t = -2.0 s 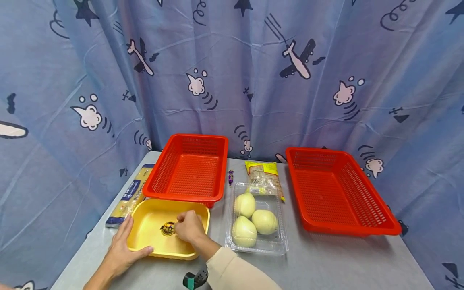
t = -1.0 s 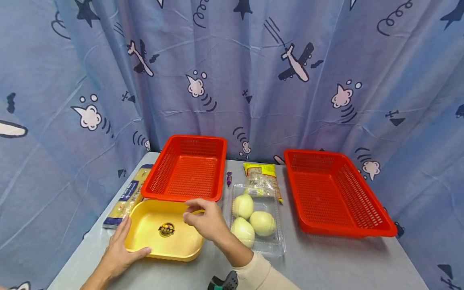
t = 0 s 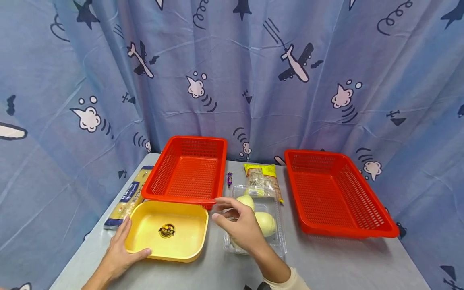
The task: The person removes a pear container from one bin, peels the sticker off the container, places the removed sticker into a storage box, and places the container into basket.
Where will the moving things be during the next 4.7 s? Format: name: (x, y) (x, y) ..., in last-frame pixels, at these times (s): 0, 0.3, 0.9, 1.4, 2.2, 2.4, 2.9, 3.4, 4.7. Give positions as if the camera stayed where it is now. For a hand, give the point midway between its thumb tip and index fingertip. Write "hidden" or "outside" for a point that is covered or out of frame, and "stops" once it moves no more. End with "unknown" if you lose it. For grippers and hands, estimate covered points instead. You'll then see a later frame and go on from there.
right hand: (222, 208) (237, 207) (257, 207) (276, 206) (281, 210) (280, 210) (279, 209) (277, 210) (277, 212)

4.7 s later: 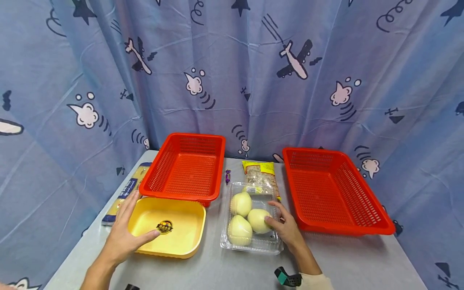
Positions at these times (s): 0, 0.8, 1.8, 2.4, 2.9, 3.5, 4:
left hand: (158, 210) (190, 207) (224, 206) (238, 206) (246, 206) (249, 211) (252, 214)

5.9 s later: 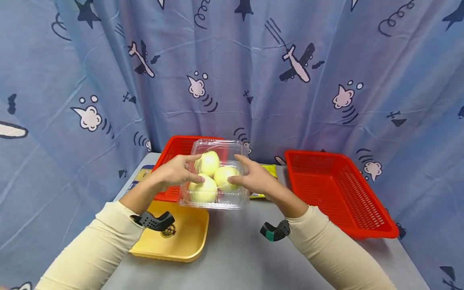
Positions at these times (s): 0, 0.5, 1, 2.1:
clear plastic container of pears: (215, 174) (201, 165) (193, 164) (191, 172)
left hand: (211, 168) (199, 160) (192, 159) (187, 171)
right hand: (239, 167) (224, 159) (215, 159) (209, 172)

